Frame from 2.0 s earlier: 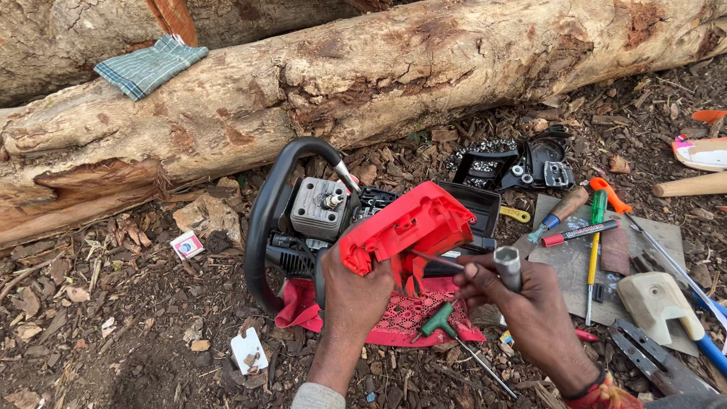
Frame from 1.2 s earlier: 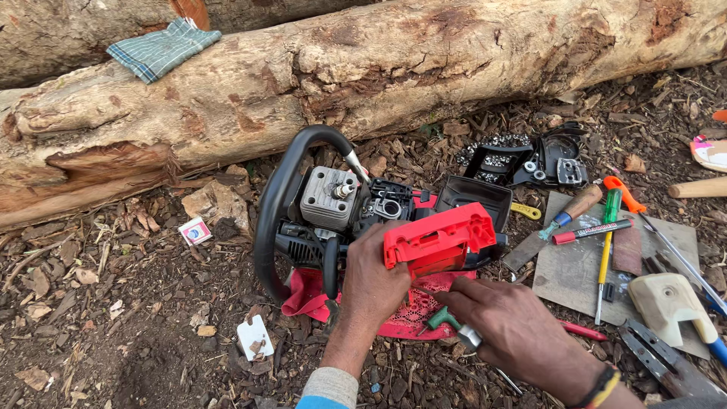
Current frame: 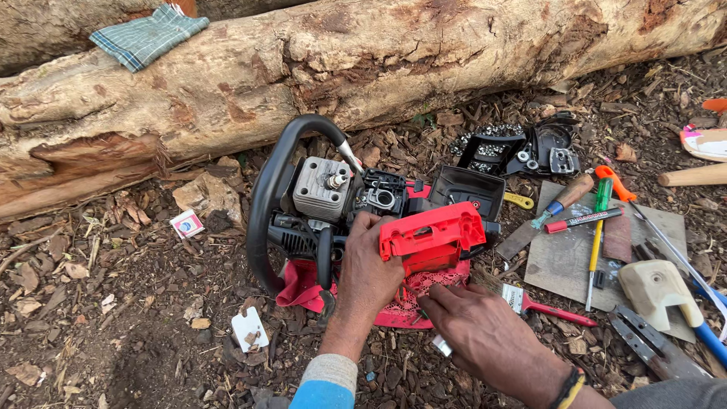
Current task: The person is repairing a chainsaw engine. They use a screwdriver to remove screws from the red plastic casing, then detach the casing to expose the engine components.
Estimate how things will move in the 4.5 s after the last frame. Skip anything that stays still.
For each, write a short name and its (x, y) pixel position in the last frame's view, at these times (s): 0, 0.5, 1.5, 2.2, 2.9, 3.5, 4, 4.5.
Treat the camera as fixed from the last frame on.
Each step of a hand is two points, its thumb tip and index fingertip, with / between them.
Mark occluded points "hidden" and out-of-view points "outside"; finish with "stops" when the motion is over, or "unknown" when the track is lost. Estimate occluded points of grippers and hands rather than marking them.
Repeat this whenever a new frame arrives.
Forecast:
metal socket wrench screwdriver: (441, 340) (428, 350) (438, 334) (443, 330) (442, 331) (442, 319) (473, 276) (470, 279)
right hand: (452, 336)/(430, 300) (444, 342)/(424, 305) (465, 343)/(425, 292) (465, 339)/(425, 289) (458, 336)/(424, 291) (465, 330)/(425, 284) (479, 277)/(466, 273) (475, 283)/(468, 281)

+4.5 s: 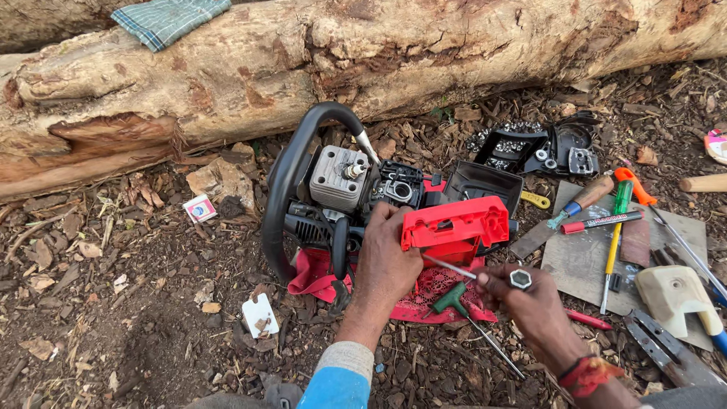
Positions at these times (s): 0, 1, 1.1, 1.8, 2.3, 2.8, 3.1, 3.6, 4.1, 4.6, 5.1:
metal socket wrench screwdriver: (479, 277) (485, 279) (481, 285) (492, 292) (484, 294) (476, 294) (479, 307) (484, 290) (475, 292) (473, 292) (466, 296)
right hand: (484, 281)/(477, 279) (486, 281)/(483, 276) (482, 289)/(484, 290) (511, 310)/(473, 271) (503, 321)/(463, 277) (496, 320)/(462, 277) (496, 324)/(459, 281) (508, 318)/(462, 275) (493, 317)/(458, 271) (489, 317)/(457, 267) (483, 327)/(450, 281)

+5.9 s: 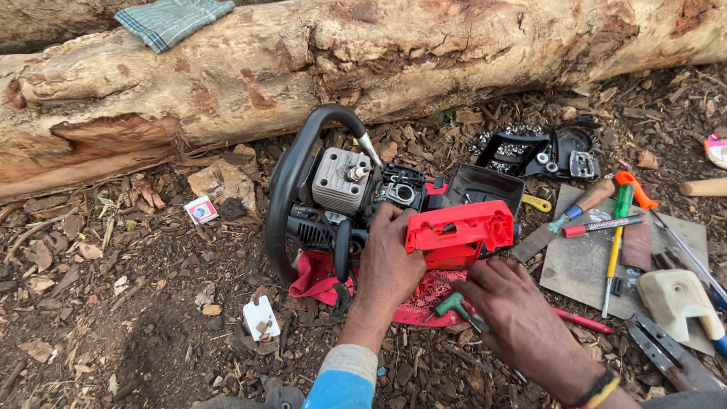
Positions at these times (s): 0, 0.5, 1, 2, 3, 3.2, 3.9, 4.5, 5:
metal socket wrench screwdriver: (471, 312) (472, 314) (474, 316) (469, 305) (468, 306) (465, 314) (462, 314) (454, 325) (455, 323)
right hand: (483, 322)/(451, 279) (487, 329)/(451, 282) (489, 330)/(448, 285) (469, 300)/(462, 299) (466, 300)/(453, 293) (464, 307)/(452, 305) (458, 326)/(457, 304) (452, 327)/(452, 310) (453, 325)/(452, 309)

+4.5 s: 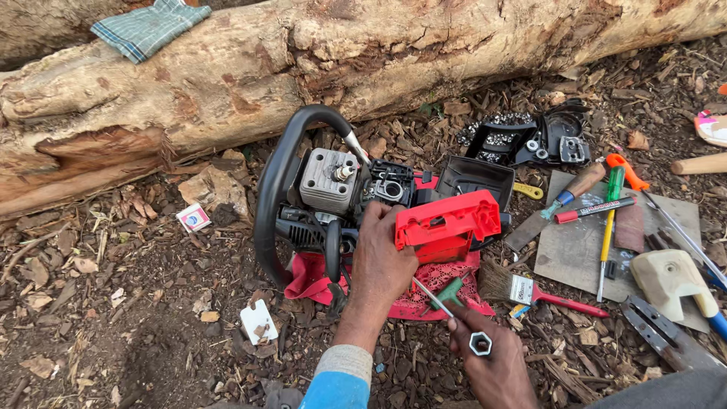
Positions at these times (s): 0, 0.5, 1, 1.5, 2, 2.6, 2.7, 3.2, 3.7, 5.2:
right hand: (451, 319)/(451, 302) (452, 317)/(451, 301) (462, 314)/(452, 315) (446, 310)/(437, 296) (456, 325)/(448, 324) (450, 322)/(439, 315) (447, 323)/(442, 319) (446, 323)/(439, 313) (449, 315)/(438, 306) (453, 308)/(447, 319)

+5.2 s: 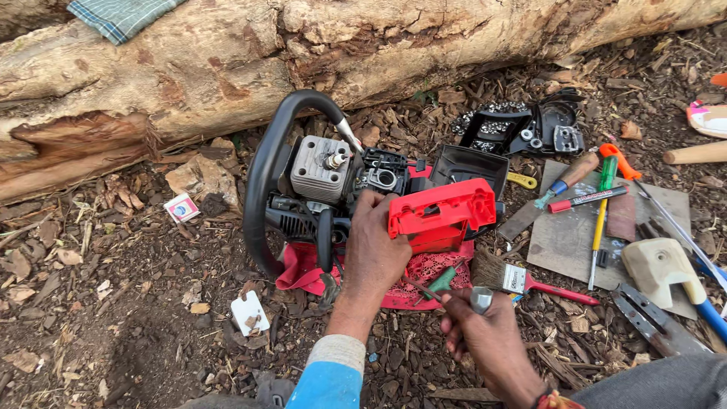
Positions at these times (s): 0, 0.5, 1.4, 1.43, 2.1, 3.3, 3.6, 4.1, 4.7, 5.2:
right hand: (446, 298)/(440, 309) (450, 300)/(442, 304) (448, 300)/(440, 309) (448, 298)/(440, 308) (450, 298)/(443, 306) (449, 297)/(448, 309) (455, 298)/(450, 302) (450, 296)/(451, 310) (456, 291)/(453, 300) (455, 288)/(449, 292)

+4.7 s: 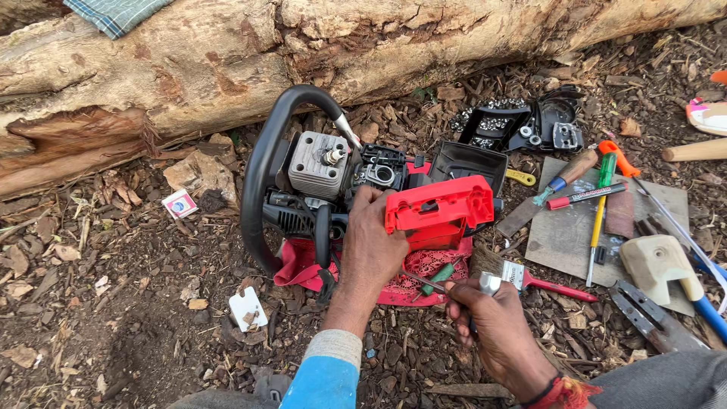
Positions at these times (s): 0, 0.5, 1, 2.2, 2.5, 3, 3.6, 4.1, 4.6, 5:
metal socket wrench screwdriver: (454, 294) (451, 290) (456, 285) (452, 283) (453, 282) (456, 280) (453, 280) (456, 278) (452, 281) (455, 276)
right hand: (454, 287)/(451, 297) (453, 285)/(447, 288) (457, 280)/(449, 284) (456, 278)/(449, 280) (456, 276)/(449, 283) (458, 274)/(448, 275) stops

